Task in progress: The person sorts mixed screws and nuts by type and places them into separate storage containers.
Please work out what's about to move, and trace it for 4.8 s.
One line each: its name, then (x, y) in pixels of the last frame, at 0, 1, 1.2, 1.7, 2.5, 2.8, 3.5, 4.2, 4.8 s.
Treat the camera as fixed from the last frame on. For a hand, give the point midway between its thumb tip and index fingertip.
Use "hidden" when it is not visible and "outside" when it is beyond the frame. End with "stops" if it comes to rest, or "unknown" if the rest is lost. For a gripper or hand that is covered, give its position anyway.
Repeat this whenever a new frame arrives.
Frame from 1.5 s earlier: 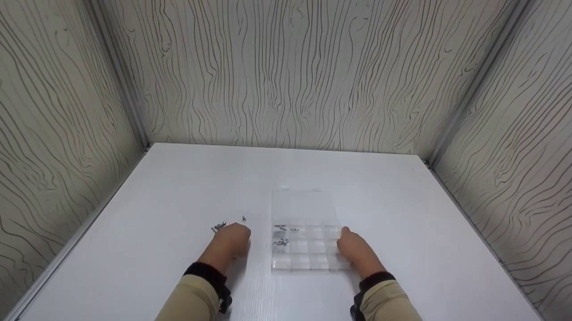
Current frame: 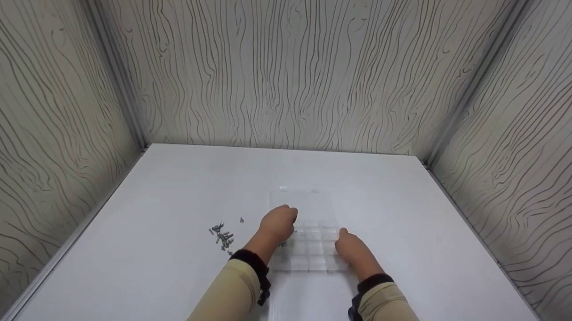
long silver screw: hidden hidden hidden hidden hidden hidden (262, 222) (283, 228) hidden
left hand: (298, 232) (253, 228) (239, 233) (238, 239) (238, 242) (238, 241) (266, 232) (286, 236) (248, 241)

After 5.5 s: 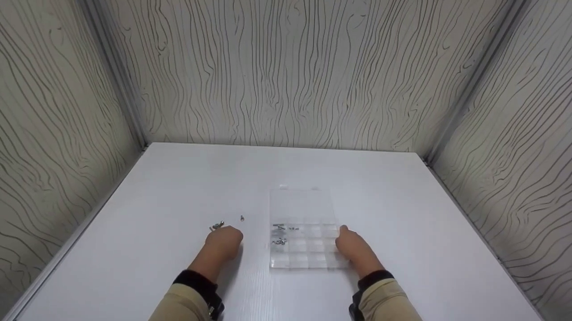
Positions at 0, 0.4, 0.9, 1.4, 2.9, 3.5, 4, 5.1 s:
short silver screw: hidden hidden (274, 226) (290, 227) hidden hidden hidden hidden
left hand: (242, 253) (248, 251) (277, 238) (294, 234) (237, 239) (236, 245) (237, 244) (248, 235)

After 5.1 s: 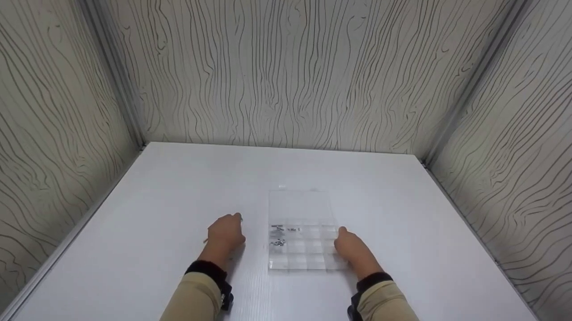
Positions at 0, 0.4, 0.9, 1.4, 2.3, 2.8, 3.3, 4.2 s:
left hand: (246, 236) (248, 235) (238, 231) (236, 236) (244, 238) (237, 250) (239, 246) (272, 228)

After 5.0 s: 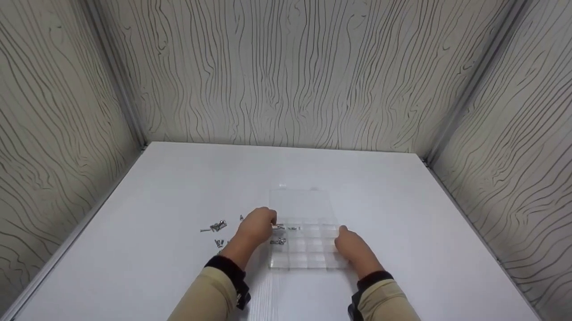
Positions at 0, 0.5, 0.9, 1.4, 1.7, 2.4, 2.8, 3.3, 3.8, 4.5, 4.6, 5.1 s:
left hand: (278, 233) (245, 224) (237, 229) (237, 231) (237, 230) (234, 230) (243, 228) (258, 227) (288, 228) (292, 231) (288, 232) (247, 232)

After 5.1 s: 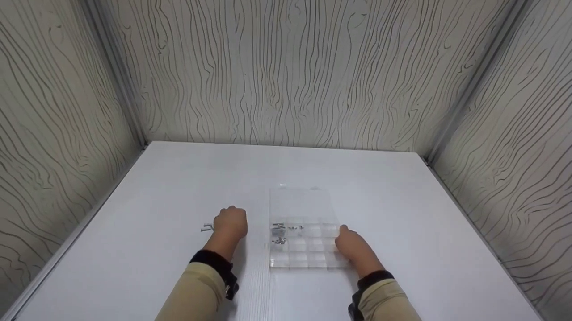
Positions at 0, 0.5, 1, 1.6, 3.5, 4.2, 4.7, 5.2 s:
short silver screw: hidden hidden hidden hidden hidden hidden (260, 224) (293, 221)
left hand: (247, 232) (239, 244) (239, 243) (270, 228) (246, 240) (238, 245) (264, 233) (298, 227)

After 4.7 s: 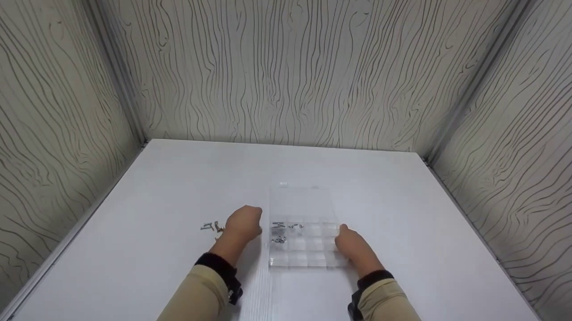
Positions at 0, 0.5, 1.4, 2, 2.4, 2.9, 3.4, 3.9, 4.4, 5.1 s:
short silver screw: (260, 223) (293, 221) hidden hidden hidden hidden hidden hidden hidden hidden
short silver screw: hidden hidden hidden hidden hidden hidden (279, 215) (301, 217) (297, 219) hidden
left hand: (264, 232) (298, 226) (280, 228) (239, 252) (239, 249) (248, 241) (284, 228) (305, 227) (302, 226) (258, 236)

